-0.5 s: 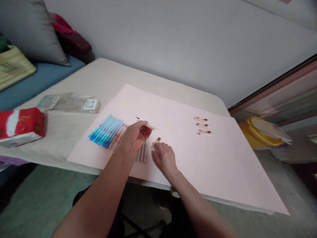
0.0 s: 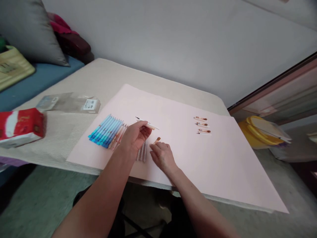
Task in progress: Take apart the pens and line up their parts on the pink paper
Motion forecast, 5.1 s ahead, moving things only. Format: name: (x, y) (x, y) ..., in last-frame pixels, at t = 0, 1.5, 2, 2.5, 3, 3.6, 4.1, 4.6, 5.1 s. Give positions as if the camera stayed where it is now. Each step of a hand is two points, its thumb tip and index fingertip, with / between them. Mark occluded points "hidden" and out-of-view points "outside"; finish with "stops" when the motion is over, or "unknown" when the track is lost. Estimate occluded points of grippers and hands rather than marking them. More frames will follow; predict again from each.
pen barrel with brown end: (157, 141) (154, 148) (157, 149) (177, 138) (179, 140) (182, 138) (212, 142) stops
pen refill with cream grip: (148, 124) (149, 124) (151, 123) (162, 127) (182, 140) (182, 136) (210, 143) (211, 144) (212, 146)
left hand: (148, 122)/(144, 122) (148, 122)/(145, 122) (147, 122)/(145, 121) (155, 127)/(154, 126) (177, 142)/(174, 141) (179, 140)/(176, 140) (173, 137)/(172, 136) (172, 136)/(172, 134) (171, 135)/(170, 133)
right hand: (152, 151)/(150, 146) (157, 147)/(152, 144) (160, 149)/(156, 148) (174, 138)/(172, 139) (173, 139)/(169, 143) (176, 145)/(172, 143) (212, 147)/(205, 145) unknown

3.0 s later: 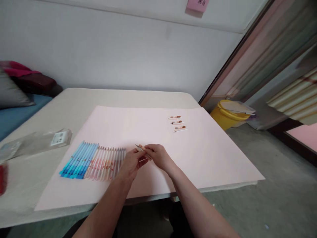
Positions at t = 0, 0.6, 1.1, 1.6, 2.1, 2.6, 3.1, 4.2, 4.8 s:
pen barrel with brown end: (145, 149) (147, 146) (182, 139) (183, 138) (184, 137) hidden hidden (181, 135) (181, 135)
pen refill with cream grip: (142, 150) (143, 146) (180, 140) (183, 141) (185, 141) (181, 136) hidden (179, 138) (179, 138)
grey pen barrel: (125, 156) (125, 156) (125, 156) (125, 156) (125, 156) (125, 156) (125, 156) (136, 157) (137, 164)
grey pen grip section: hidden hidden hidden hidden hidden hidden hidden (135, 151) (128, 147)
left hand: (147, 150)/(146, 150) (149, 148)/(148, 148) (145, 147)/(143, 145) (145, 146)/(143, 144) (143, 145)/(142, 143) (139, 144)/(138, 142) (128, 139)/(128, 137) (113, 139)/(112, 139) (126, 144)/(129, 143)
right hand: (144, 149)/(142, 153) (148, 153)/(144, 153) (185, 143)/(180, 143) unknown

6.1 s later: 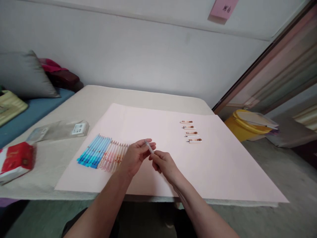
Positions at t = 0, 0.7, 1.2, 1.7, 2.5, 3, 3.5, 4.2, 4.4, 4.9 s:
grey pen barrel: (153, 153) (153, 152) (153, 154) (152, 152) (149, 155) (151, 153) (151, 153) (149, 157) (150, 156) (163, 171)
grey pen grip section: (148, 145) (148, 144) (146, 145) (147, 144) (143, 146) (146, 144) (146, 145) (135, 139) (137, 141) (143, 145)
thin pen refill with dark tip: hidden hidden hidden hidden hidden hidden hidden (143, 149) (146, 150) (150, 154)
left hand: (151, 145)/(151, 142) (149, 145)/(150, 140) (149, 144)/(148, 139) (150, 145)/(149, 139) (149, 146)/(148, 139) (148, 145)/(146, 143) (148, 145)/(145, 143) (136, 137)/(134, 138) (138, 138)/(136, 139) (148, 146)/(146, 146)

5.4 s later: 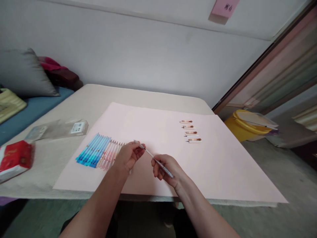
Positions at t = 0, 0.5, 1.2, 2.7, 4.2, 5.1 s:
grey pen barrel: (165, 170) (166, 171) (161, 166) (160, 161) (160, 153) (180, 145)
grey pen grip section: (138, 143) (135, 141) hidden hidden hidden (173, 146)
thin pen refill with dark tip: (150, 154) (149, 154) (152, 151) (143, 145) (155, 151) (177, 144)
left hand: (141, 143)/(139, 143) (138, 141)/(137, 141) (153, 153)/(152, 151) (141, 142)/(138, 143) (158, 152)/(156, 152) (147, 142)/(145, 141)
right hand: (155, 158)/(152, 165) (155, 158)/(153, 166) (157, 157)/(155, 163) (155, 154)/(153, 153) (158, 158)/(151, 150) (181, 151)/(175, 145)

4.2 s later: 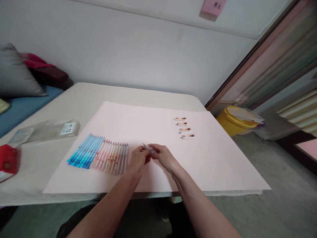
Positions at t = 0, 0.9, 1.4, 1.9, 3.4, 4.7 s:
grey pen barrel: (153, 151) (172, 142) (193, 144) hidden hidden (192, 144)
grey pen grip section: hidden (167, 143) (191, 146) stops
thin pen refill with dark tip: (149, 149) (170, 141) (190, 145) hidden (186, 145) (190, 146)
grey pen: (126, 158) hidden hidden hidden hidden (139, 149)
left hand: (152, 149)/(150, 150) (141, 140)/(139, 139) (144, 143)/(143, 142) (146, 143)/(146, 141) (138, 139)/(137, 137) (119, 132)/(117, 132)
right hand: (152, 155)/(145, 148) (175, 148)/(169, 142) (198, 148)/(191, 148) unknown

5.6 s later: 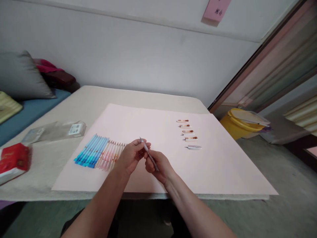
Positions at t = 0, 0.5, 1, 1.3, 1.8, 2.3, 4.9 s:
grey pen: (149, 154) (146, 150) (149, 152) (152, 158) (153, 160) (151, 156) (150, 154)
left hand: (145, 143)/(146, 142) (146, 142)/(144, 145) (146, 145)/(145, 141) (145, 144)/(144, 139) (147, 147)/(144, 140) (143, 143)/(140, 138) unknown
right hand: (149, 150)/(146, 157) (147, 154)/(148, 161) (151, 156)/(150, 163) (153, 157)/(151, 164) (155, 158)/(151, 164) (153, 155)/(148, 160) (151, 152)/(147, 157)

